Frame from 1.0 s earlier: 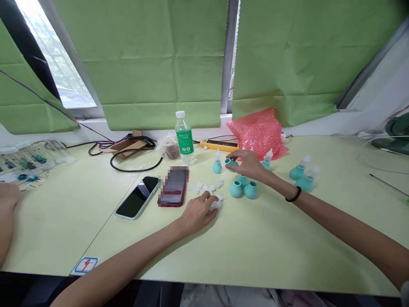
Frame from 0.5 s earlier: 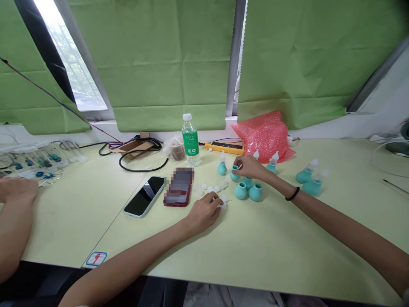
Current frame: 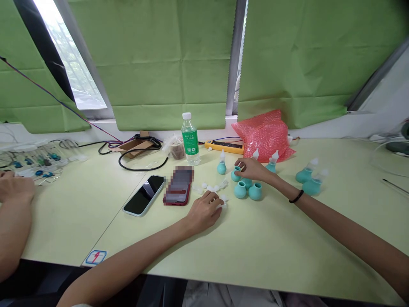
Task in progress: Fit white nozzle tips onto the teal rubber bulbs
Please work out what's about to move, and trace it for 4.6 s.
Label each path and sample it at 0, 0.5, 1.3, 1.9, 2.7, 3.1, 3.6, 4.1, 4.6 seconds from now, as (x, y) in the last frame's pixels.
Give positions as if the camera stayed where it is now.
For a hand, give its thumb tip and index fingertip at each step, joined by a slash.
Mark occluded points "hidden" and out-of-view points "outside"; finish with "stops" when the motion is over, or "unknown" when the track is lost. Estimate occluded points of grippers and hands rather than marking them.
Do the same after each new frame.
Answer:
teal rubber bulb with white top: (271, 166) (271, 166) (242, 188) (219, 215) (220, 206) (225, 209) (228, 209) stops
translucent white nozzle tip: (223, 202) (223, 203) (218, 214) (216, 204) (213, 193) (216, 194) stops
left hand: (219, 208)/(223, 205) (220, 210)/(223, 205) (226, 217)/(224, 196) (228, 216)/(228, 208) (220, 199)/(213, 200) (220, 199)/(215, 201) (219, 199)/(219, 204) stops
right hand: (236, 173)/(236, 167) (267, 159)/(270, 149) (248, 177)/(255, 173) (224, 195)/(238, 202) (224, 188)/(222, 185) (223, 215)/(219, 190) (227, 209)/(221, 193) stops

